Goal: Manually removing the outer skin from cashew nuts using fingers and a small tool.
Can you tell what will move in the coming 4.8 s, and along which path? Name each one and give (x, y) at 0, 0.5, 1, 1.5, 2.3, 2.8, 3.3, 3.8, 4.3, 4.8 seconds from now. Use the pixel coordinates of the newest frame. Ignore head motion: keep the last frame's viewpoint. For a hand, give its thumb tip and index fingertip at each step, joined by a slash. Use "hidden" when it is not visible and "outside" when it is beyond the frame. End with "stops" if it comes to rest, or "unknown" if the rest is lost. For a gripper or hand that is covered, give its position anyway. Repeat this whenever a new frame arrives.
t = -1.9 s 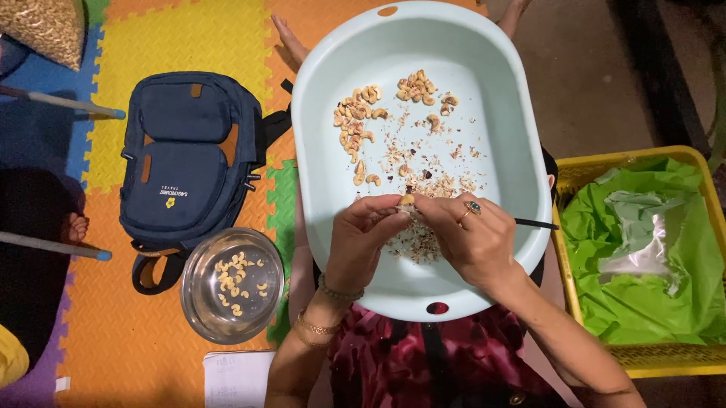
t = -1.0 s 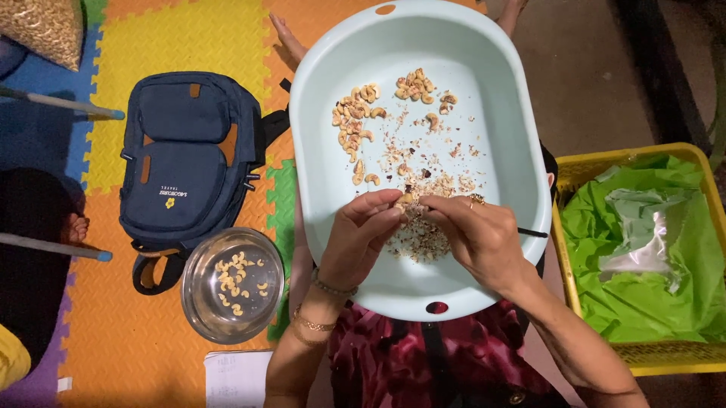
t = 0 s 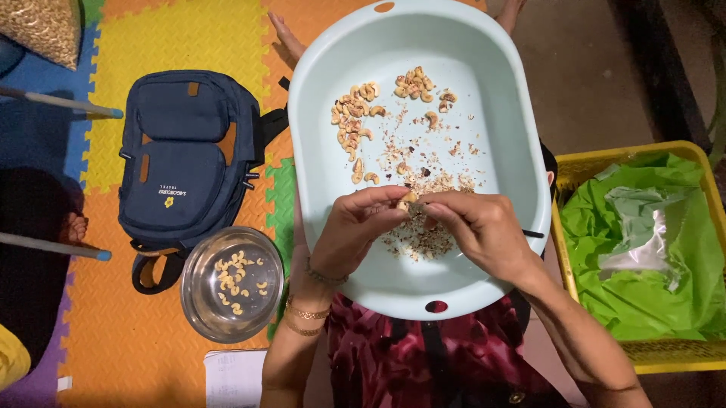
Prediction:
small black-handled knife: (479, 220) (481, 212) (458, 216) (456, 220) (473, 218) (477, 219) (477, 217) (478, 205) (464, 214) (476, 218)
left hand: (400, 217)/(405, 190) (395, 213)/(403, 190) (396, 198)/(399, 185) (403, 223)/(402, 185) (404, 227)/(396, 192) (406, 222)/(398, 185) (399, 214)/(396, 191) (413, 224)/(411, 206) (414, 222)/(411, 205) (400, 214)/(402, 204)
right hand: (431, 208)/(414, 202) (439, 214)/(426, 208) (415, 218)/(413, 203) (414, 214)/(411, 203) (425, 208)/(414, 198) (432, 205)/(419, 193) (435, 204)/(423, 189) (438, 189)/(429, 177) (425, 212)/(419, 198) (434, 208)/(421, 194)

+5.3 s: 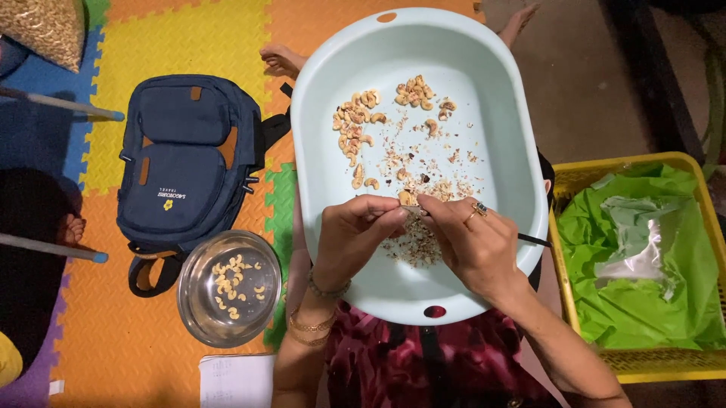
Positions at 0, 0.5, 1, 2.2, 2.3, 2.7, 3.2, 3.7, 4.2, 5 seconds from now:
cashew nut: (406, 199) (401, 200) (413, 218) (410, 198) (409, 196) (409, 195) (420, 207) (418, 209) (409, 202) (408, 202)
left hand: (401, 216)/(402, 209) (396, 218)/(397, 213) (406, 235)/(408, 229) (406, 212)/(405, 185) (406, 211)/(404, 183) (411, 213)/(403, 184) (419, 227)/(413, 198) (414, 219)/(416, 198) (415, 218)/(409, 188) (410, 220)/(402, 192)
right hand: (434, 212)/(420, 202) (427, 211)/(417, 203) (429, 196)/(420, 188) (441, 203)/(430, 185) (440, 213)/(428, 193) (437, 212)/(426, 197) (437, 193)/(426, 183) (430, 203)/(421, 195) (441, 215)/(429, 207) (423, 209)/(433, 216)

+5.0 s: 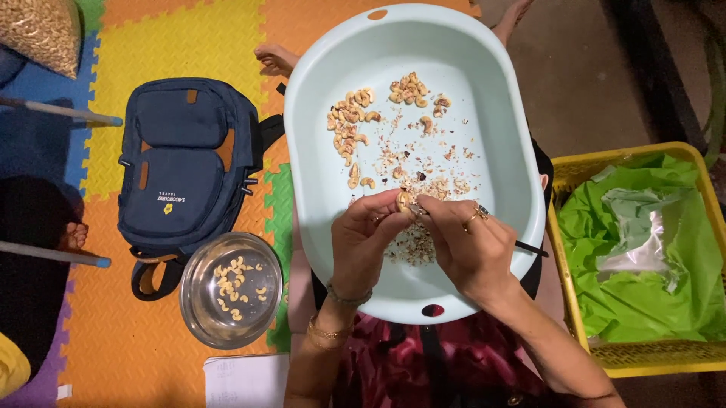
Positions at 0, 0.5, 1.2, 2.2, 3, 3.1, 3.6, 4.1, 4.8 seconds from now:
cashew nut: (404, 202) (406, 205) (416, 213) (413, 204) (410, 202) (408, 202) (411, 206) (415, 208) (413, 202)
left hand: (406, 220)/(398, 192) (410, 223)/(402, 194) (414, 232)/(412, 210) (410, 218)/(406, 195) (406, 214)/(401, 195) (403, 214)/(398, 195) (409, 221)/(405, 199) stops
right hand: (418, 209)/(429, 215) (436, 212)/(425, 202) (439, 198)/(428, 192) (439, 215)/(429, 208) (431, 208)/(425, 207) (428, 206)/(424, 205) (441, 196)/(432, 187) (440, 202)/(425, 192) (439, 214)/(425, 207)

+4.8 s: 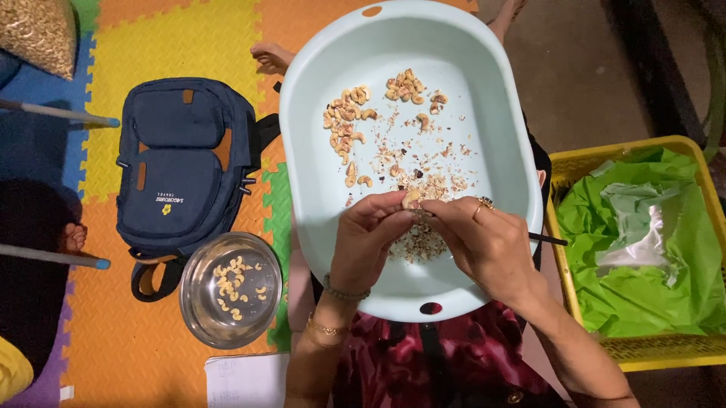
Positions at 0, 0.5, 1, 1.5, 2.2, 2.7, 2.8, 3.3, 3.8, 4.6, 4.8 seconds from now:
cashew nut: (411, 199) (413, 196) (416, 210) (423, 205) (428, 209) (425, 204) (425, 204) (424, 206) stops
small black-handled knife: (489, 226) (486, 223) (471, 215) (468, 218) (480, 213) (504, 233) (505, 233) (510, 233) (511, 233) (515, 224) (515, 224)
left hand: (406, 219)/(404, 195) (410, 215)/(406, 192) (409, 223)/(410, 201) (419, 216)/(422, 193) (429, 229)/(429, 202) (420, 224)/(423, 194) (422, 221)/(425, 192) (423, 224)/(428, 190) (416, 223)/(430, 191) (415, 230)/(429, 198) (416, 230)/(430, 198)
right hand: (436, 212)/(422, 205) (438, 202)/(427, 197) (426, 211)/(422, 197) (427, 216)/(422, 207) (443, 215)/(433, 204) (456, 223)/(440, 209) (455, 226)/(441, 211) (454, 222)/(443, 208) (452, 221)/(445, 214) stops

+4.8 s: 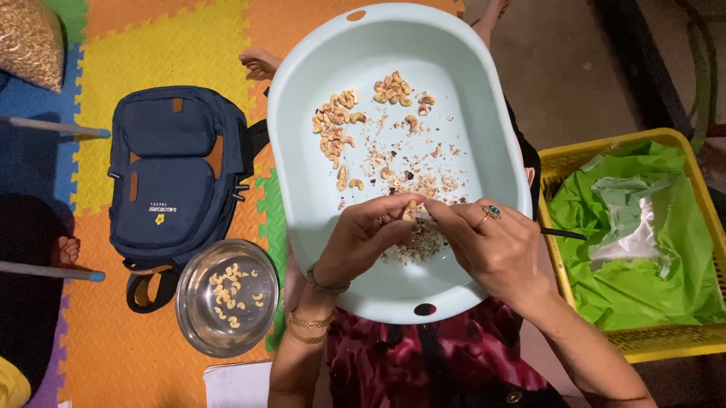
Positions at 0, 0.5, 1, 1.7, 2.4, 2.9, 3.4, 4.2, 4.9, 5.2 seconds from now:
small black-handled knife: (504, 221) (492, 228) (501, 222) (493, 223) (490, 227) (492, 223) (482, 226) (490, 217) (469, 223) (475, 223)
left hand: (406, 229)/(419, 197) (405, 226)/(418, 195) (405, 226)/(418, 194) (406, 221)/(420, 193) (408, 222)/(415, 189) (403, 219)/(415, 195) (398, 217)/(408, 188) (394, 213)/(412, 191) (423, 224)/(420, 205) (421, 221)/(416, 203)
right hand: (442, 214)/(431, 209) (439, 224)/(435, 209) (445, 217)/(441, 207) (451, 219)/(439, 209) (436, 214)/(429, 207) (435, 203)/(430, 206) (435, 213)/(427, 202) (439, 197)/(435, 191) (428, 213)/(424, 200) (441, 207)/(429, 199)

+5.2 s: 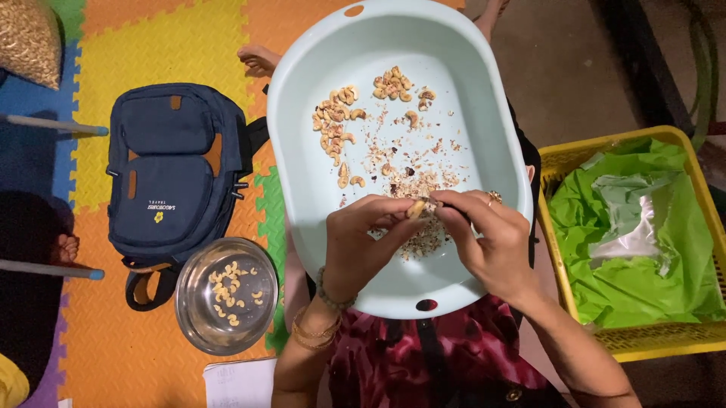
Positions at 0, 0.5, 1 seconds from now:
left hand: (422, 219)/(417, 201) (413, 215)/(418, 211) (409, 220)/(417, 217)

